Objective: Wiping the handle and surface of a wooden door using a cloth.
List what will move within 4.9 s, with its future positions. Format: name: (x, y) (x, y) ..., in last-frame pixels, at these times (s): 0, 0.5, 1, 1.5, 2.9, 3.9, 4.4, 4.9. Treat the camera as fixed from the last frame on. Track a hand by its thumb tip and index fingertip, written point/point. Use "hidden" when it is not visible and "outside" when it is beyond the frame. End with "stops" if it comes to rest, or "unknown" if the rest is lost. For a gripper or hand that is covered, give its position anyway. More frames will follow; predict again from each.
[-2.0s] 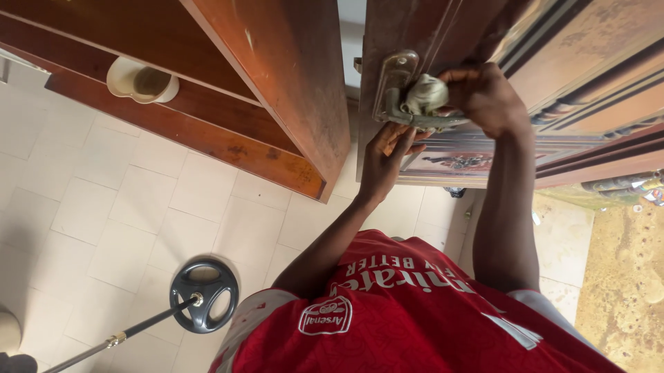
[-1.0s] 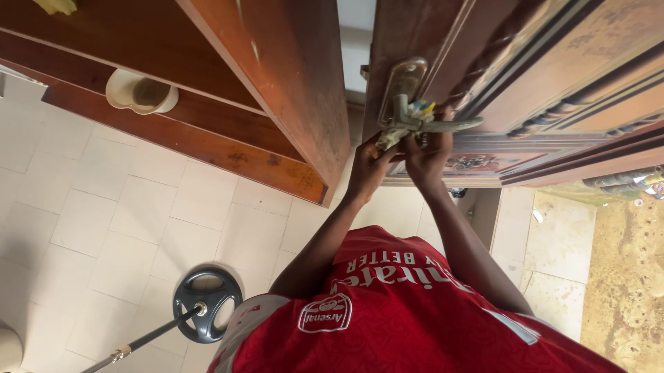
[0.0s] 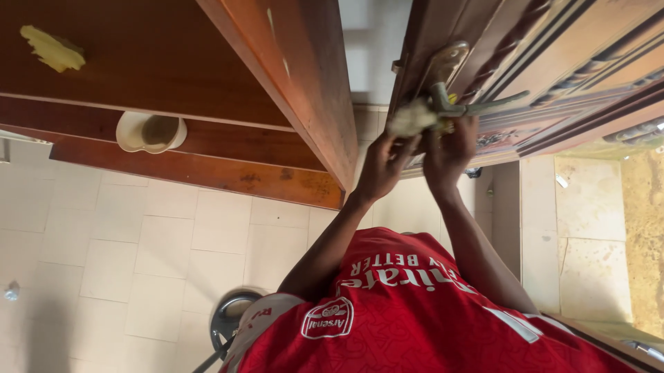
yellow, blue and white patterned cloth: (418, 118) (441, 116) (413, 78) (400, 115) (457, 90) (462, 85) (473, 79) (480, 62)
brown panelled wooden door with metal lever handle: (521, 75) (516, 79) (516, 79) (516, 79) (574, 59) (581, 55) (579, 52) (663, 39)
left hand: (416, 142)/(415, 127) (408, 141)/(414, 124) (391, 124)/(383, 93) (387, 137)/(383, 113) (446, 141)/(439, 110) (445, 124)/(443, 112) (453, 132)/(452, 115) (483, 139)/(489, 114)
right hand: (432, 124)/(442, 105) (451, 130)/(460, 120) (403, 105)/(391, 89) (395, 139)/(392, 116) (459, 108)/(466, 92) (471, 82)/(471, 73) (469, 81)/(484, 62) (490, 55)/(495, 52)

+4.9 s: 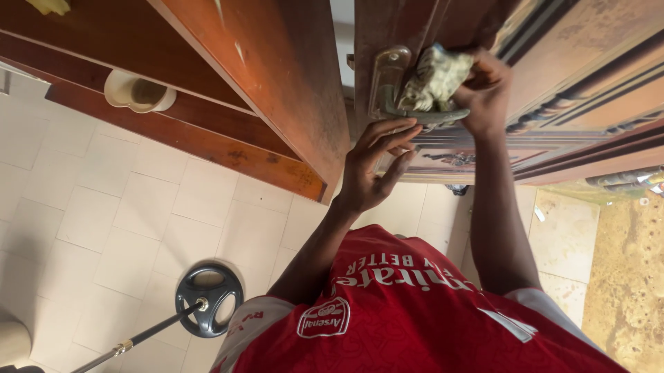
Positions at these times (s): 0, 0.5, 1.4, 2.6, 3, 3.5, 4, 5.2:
yellow, blue and white patterned cloth: (436, 78) (431, 69) (447, 34) (452, 2) (445, 24) outside outside hidden
brown panelled wooden door with metal lever handle: (496, 85) (496, 82) (513, 104) (533, 88) (512, 83) (581, 64) (634, 69) (581, 61)
left hand: (411, 153)/(416, 130) (416, 138)/(427, 124) (431, 129)/(442, 119) (429, 122)/(441, 109) (423, 117)/(431, 93) (452, 70)/(447, 19) (492, 52)/outside (459, 95)/(471, 79)
right hand: (446, 74)/(449, 71) (426, 70)/(443, 46) (470, 49)/(472, 10) outside (468, 32)/(454, 30) outside outside unknown

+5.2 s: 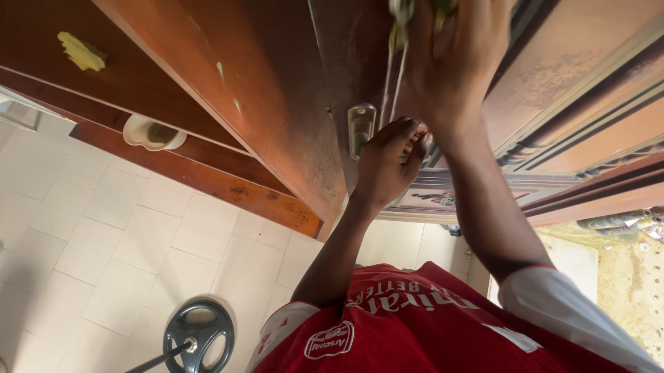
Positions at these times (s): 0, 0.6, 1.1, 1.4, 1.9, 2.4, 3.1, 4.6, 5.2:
yellow, blue and white patterned cloth: hidden (417, 26) (419, 22) (421, 53) (421, 54) (417, 45) (412, 41) (420, 23) (413, 10)
left hand: (419, 140)/(427, 127) (416, 142)/(424, 128) (418, 137)/(423, 125) (415, 143)/(419, 132) (420, 147)/(420, 142) (416, 150)/(418, 147) (421, 148)/(428, 135) stops

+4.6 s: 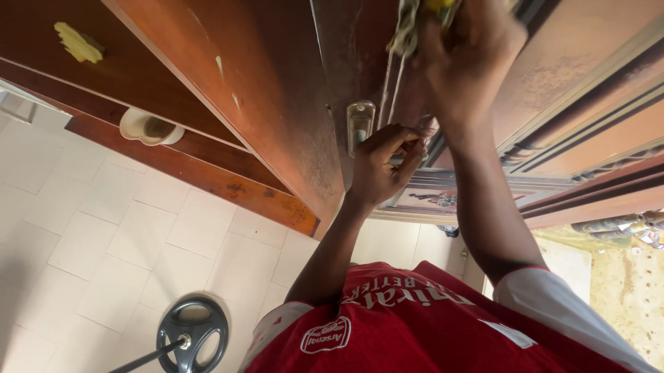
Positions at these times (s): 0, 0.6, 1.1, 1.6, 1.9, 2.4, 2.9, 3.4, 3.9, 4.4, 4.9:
yellow, blue and white patterned cloth: (420, 21) (414, 7) (414, 18) (421, 38) (426, 49) (456, 46) (479, 41) (437, 93) (401, 127) (398, 131) (399, 124)
brown panelled wooden door with metal lever handle: (494, 114) (492, 114) (496, 114) (496, 114) (497, 106) (485, 109) (492, 116) (483, 113) (463, 122) stops
left hand: (420, 145)/(427, 131) (418, 144)/(427, 130) (432, 102)/(431, 74) (444, 123)/(449, 110) (428, 146)/(430, 136) (423, 146)/(432, 134) (426, 144)/(433, 133) (404, 153)/(411, 142) (364, 166)/(372, 164) (380, 170)/(386, 163) (379, 164)/(384, 148)
right hand: (434, 21)/outside outside outside unknown

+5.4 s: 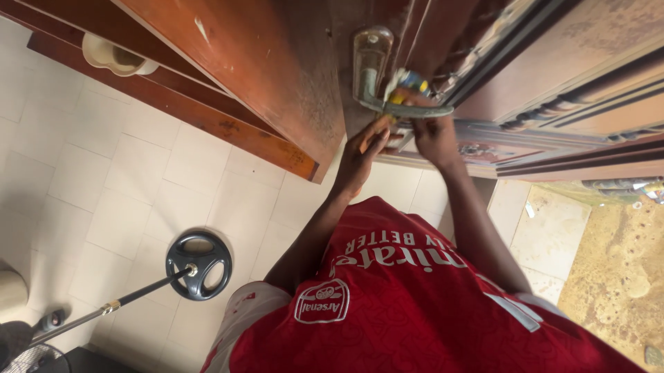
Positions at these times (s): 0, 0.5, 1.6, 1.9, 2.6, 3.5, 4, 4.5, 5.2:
yellow, blue and white patterned cloth: (406, 91) (387, 118) (410, 88) (395, 115) (411, 83) (410, 87) (420, 68) (416, 72) (411, 83)
left hand: (385, 132)/(391, 114) (382, 132)/(387, 123) (392, 129)/(387, 105) (392, 143)/(383, 123) (405, 185)/(404, 155) (390, 159)/(391, 163) (393, 166)/(395, 148) (392, 174)/(394, 150) (397, 167)/(403, 156)
right hand: (407, 112)/(400, 99) (399, 119)/(391, 113) (413, 105)/(409, 90) (399, 120)/(395, 110) (415, 102)/(408, 89) (410, 106)/(404, 98) (426, 89)/(422, 71) (419, 92)/(413, 80) (414, 99)/(408, 91)

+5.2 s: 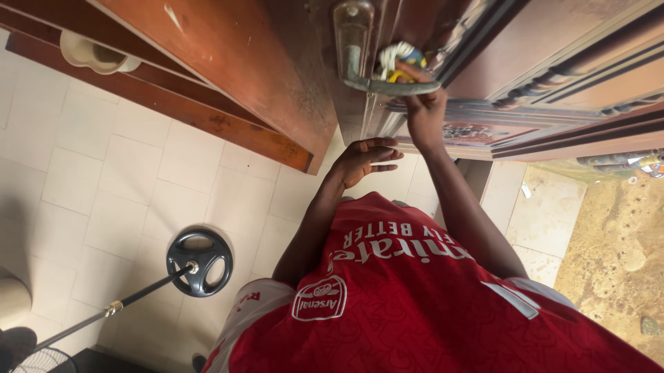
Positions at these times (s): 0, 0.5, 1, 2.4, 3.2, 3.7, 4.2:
yellow, blue and white patterned cloth: (399, 64) (406, 45) (400, 61) (401, 68) (392, 78) (394, 99) (405, 105)
left hand: (390, 152)/(395, 142) (390, 155)/(395, 159) (392, 152)/(397, 156) (395, 113)/(386, 81) (399, 115)/(381, 86) (392, 113)/(383, 99) (410, 119)/(392, 98)
right hand: (403, 81)/(396, 73) (410, 66)/(406, 48) (402, 91)/(399, 68) (420, 86)/(398, 75) (408, 87)/(390, 95) (399, 109)/(391, 100) (410, 111)/(402, 106)

